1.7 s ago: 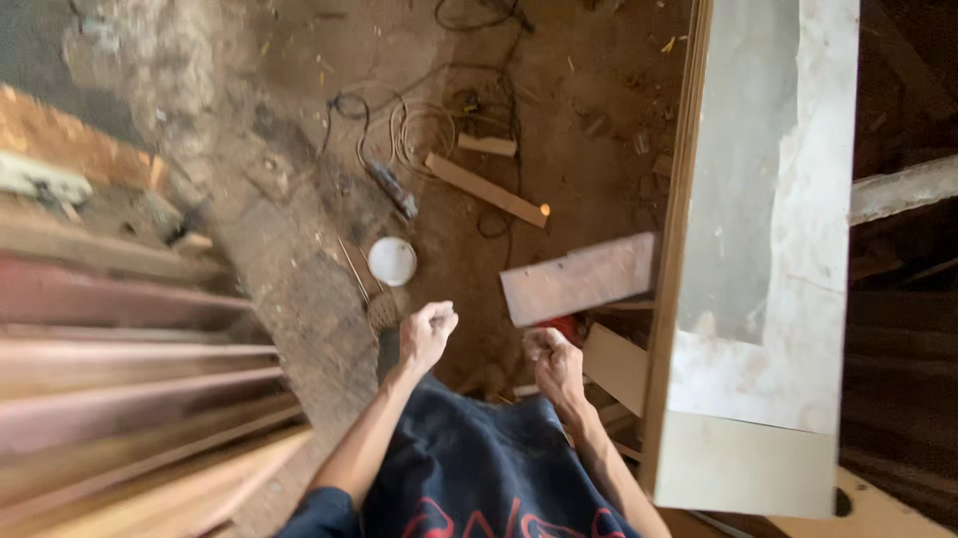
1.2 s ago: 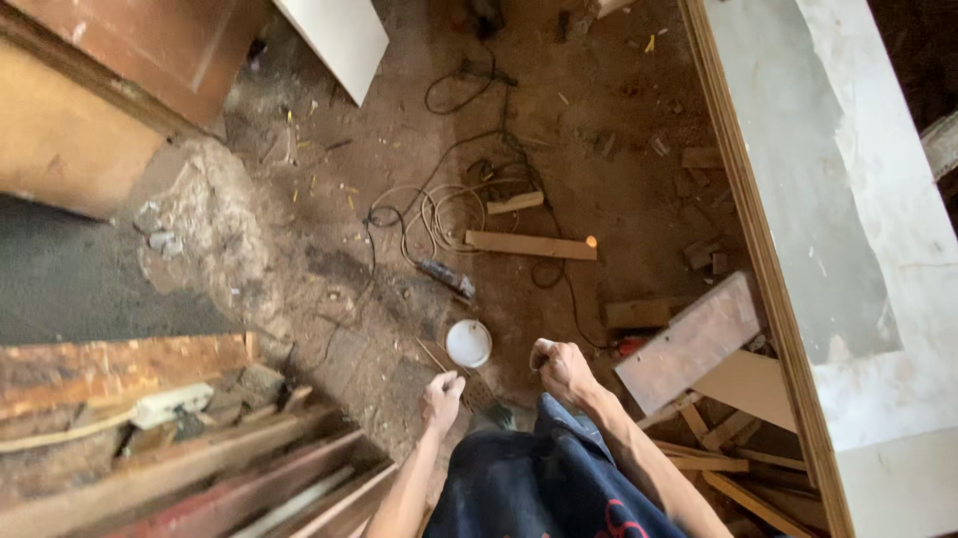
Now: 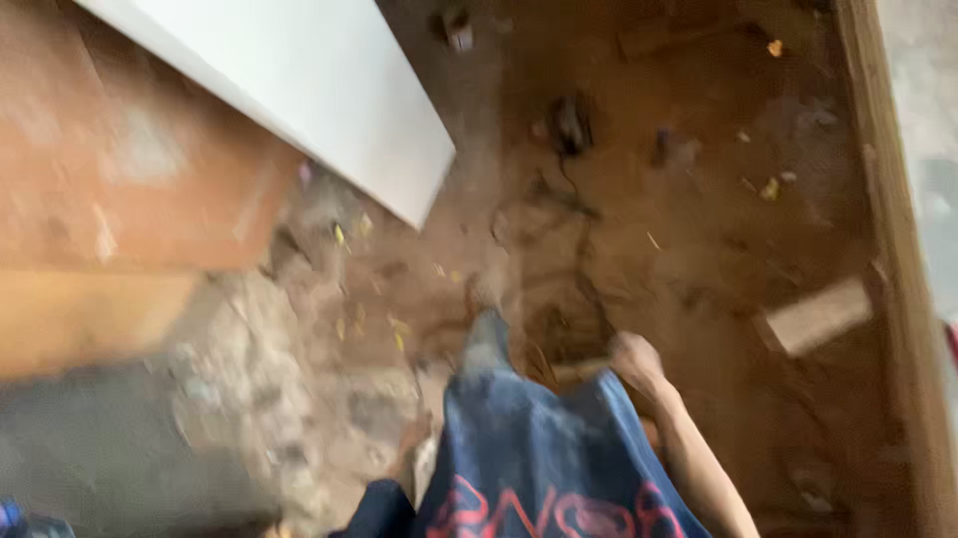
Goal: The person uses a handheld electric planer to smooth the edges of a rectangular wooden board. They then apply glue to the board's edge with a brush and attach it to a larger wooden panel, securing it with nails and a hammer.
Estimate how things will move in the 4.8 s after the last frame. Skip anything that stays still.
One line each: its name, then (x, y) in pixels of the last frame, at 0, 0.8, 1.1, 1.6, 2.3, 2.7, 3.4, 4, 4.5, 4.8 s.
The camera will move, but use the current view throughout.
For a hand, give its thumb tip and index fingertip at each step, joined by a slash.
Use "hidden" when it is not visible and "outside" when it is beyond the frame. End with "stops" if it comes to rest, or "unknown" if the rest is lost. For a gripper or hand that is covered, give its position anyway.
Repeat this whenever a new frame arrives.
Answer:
left hand: (442, 388)/(436, 400) (398, 208)/(383, 211) (458, 162)/(457, 164) (488, 316)/(483, 318) outside outside outside outside outside (594, 537)/(594, 534)
right hand: (599, 340)/(602, 338) (546, 276)/(540, 283) (488, 359)/(478, 364) (384, 442)/(381, 435) outside outside outside outside outside outside

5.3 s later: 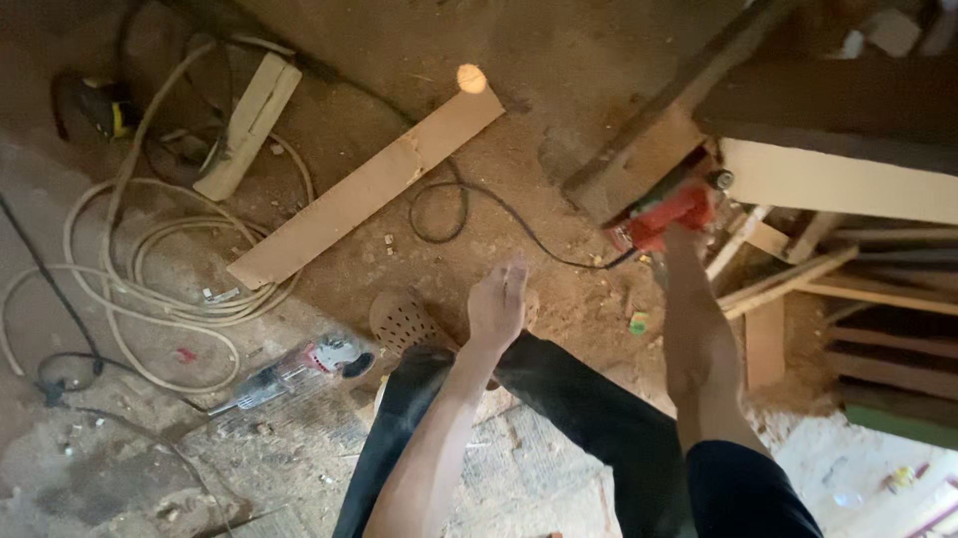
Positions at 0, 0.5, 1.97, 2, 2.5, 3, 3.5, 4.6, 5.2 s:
red electric planer: (666, 215) (617, 259) hidden hidden hidden hidden hidden hidden hidden
left hand: (526, 254)/(520, 258) (516, 295)/(508, 292) unknown
right hand: (675, 193)/(659, 209) (655, 231)/(631, 243) unknown

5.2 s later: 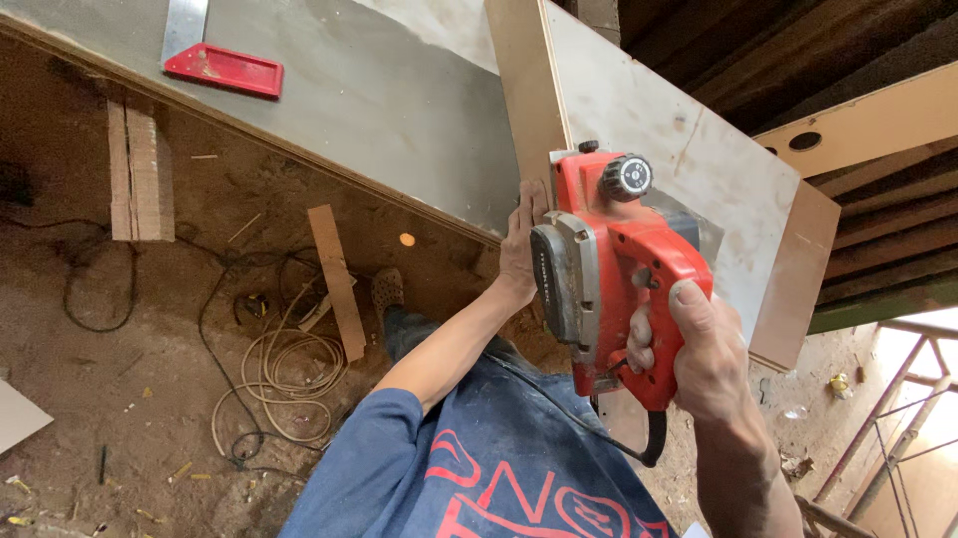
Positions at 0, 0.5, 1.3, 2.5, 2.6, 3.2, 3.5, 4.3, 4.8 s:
red electric planer: (617, 276) (595, 192) (627, 306) (697, 253) (689, 278) (658, 324) (654, 320) (665, 283) (626, 305)
small white rectangular board: (528, 87) (520, 57) (531, 111) (495, 164) (474, 167) (422, 107) (401, 156) (482, 108) (497, 110)
left hand: (553, 231)/(552, 200) (558, 243)/(555, 207) (543, 225)/(533, 190) (402, 238)/(416, 212) (362, 208)/(378, 174) (561, 160)/(545, 91) (489, 261)/(505, 219) (493, 209)/(477, 176) (547, 216)/(509, 177)
right hand: (689, 286)/(637, 284) (666, 157)/(615, 176) (711, 344)/(653, 324) (766, 282)/(733, 244) (744, 297)/(719, 273) (692, 331)/(679, 329) (683, 331)/(670, 315) (749, 301)/(686, 272) (733, 339)/(663, 304)

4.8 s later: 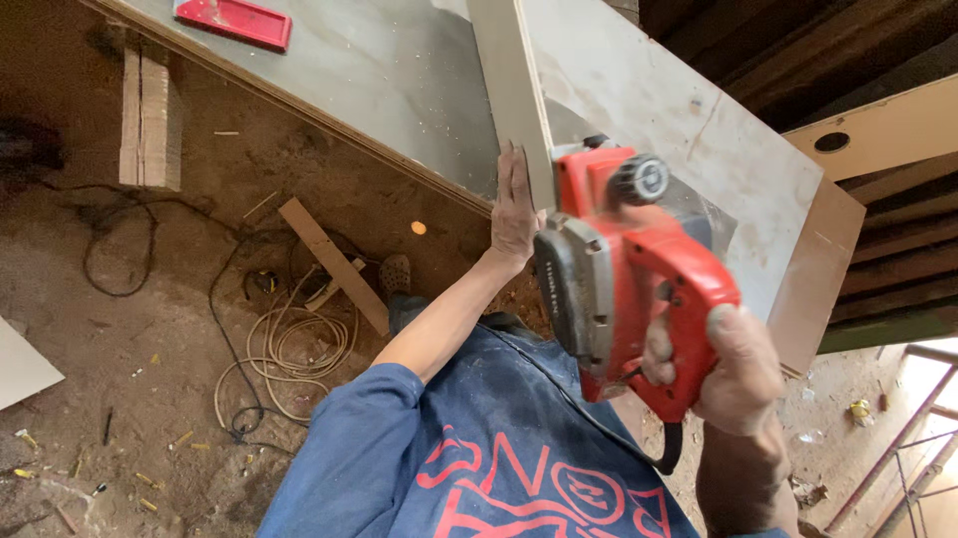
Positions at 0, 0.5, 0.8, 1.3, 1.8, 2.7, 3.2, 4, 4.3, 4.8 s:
red electric planer: (626, 276) (593, 233) (577, 182) (659, 163) (592, 257) (586, 94) (677, 275) (583, 235) (561, 206) (560, 193)
small white rectangular board: (510, 82) (511, 67) (505, 52) (512, 95) (506, 79) (489, 56) (481, 124) (392, 82) (429, 79) (499, 42)
left hand: (556, 197)/(519, 152) (567, 207)/(561, 162) (558, 208)/(554, 176) (534, 202)/(519, 161) (564, 211)/(538, 158) (515, 211)/(508, 165) (428, 254)/(427, 187) (363, 211)/(381, 216) (387, 199)/(411, 211) (440, 172)/(467, 184)
right hand: (735, 311)/(664, 278) (685, 245)/(623, 236) (662, 167)/(603, 165) (780, 164)/(698, 139) (683, 288)/(623, 267) (657, 54)/(623, 72) (692, 273)/(696, 268) (587, 234)/(588, 220) (555, 207)/(558, 189) (567, 202)/(570, 182)

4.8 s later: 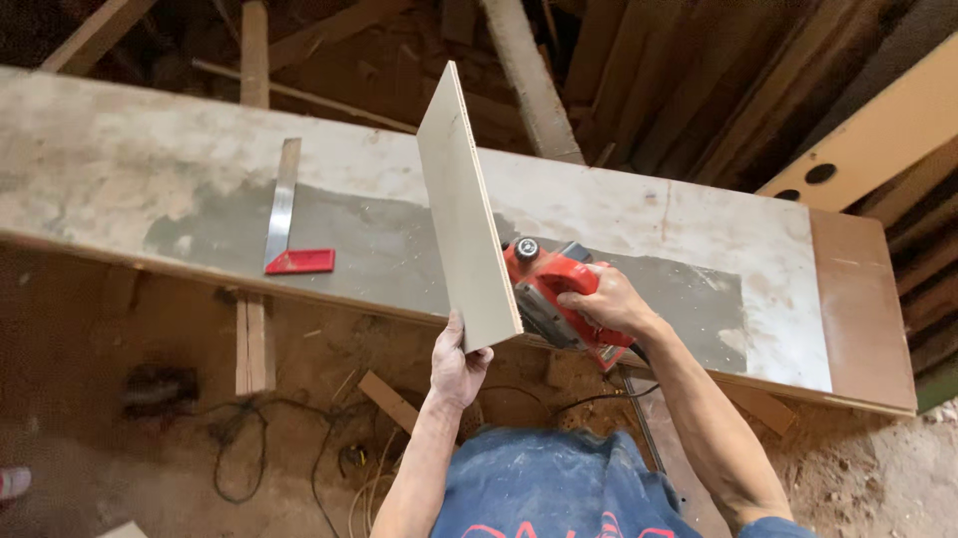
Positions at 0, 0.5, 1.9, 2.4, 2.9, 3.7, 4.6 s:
red electric planer: (561, 296) (539, 305) (530, 316) stops
small white rectangular board: (467, 209) (641, 224) (800, 347) (800, 344) (809, 339) (791, 373) (798, 341)
left hand: (452, 310)/(476, 313) (663, 310)/(691, 322) (755, 406)/(743, 356) (771, 423)/(765, 373) (787, 417)/(769, 357) (760, 382)/(749, 343) (757, 364)/(763, 339)
right hand: (561, 302)/(562, 285) (665, 362)/(675, 338) (847, 392)/(856, 402) (848, 378)/(853, 387) (859, 362)/(861, 370) (842, 374)/(844, 374) (860, 421)/(871, 420)

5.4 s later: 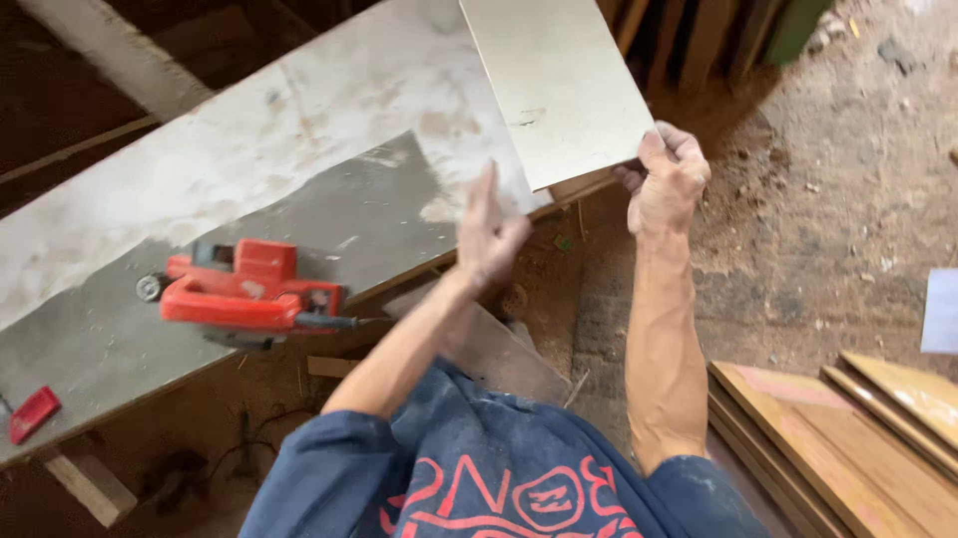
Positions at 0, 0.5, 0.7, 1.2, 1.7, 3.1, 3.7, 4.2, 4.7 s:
red electric planer: (244, 294) (244, 294) (226, 255) (281, 288) (232, 343) outside (192, 330) (26, 316) outside
small white rectangular board: (554, 78) (40, 190) outside (93, 243) (160, 211) (120, 183) (173, 199) (163, 186) (156, 185)
left hand: (521, 215)/(486, 158) (190, 263)/(191, 249) (98, 310)/(46, 297) (222, 277)/(156, 278) (275, 242)/(208, 247) (303, 253)/(248, 243) (272, 242)/(213, 237) (300, 240)/(257, 228) (283, 259)/(228, 239)
right hand: (646, 136)/(646, 131) (300, 230)/(301, 222) (197, 263)/(215, 218) (224, 249)/(246, 258) (174, 368)/(212, 318) outside (122, 344)/(186, 310) outside/(8, 282) outside

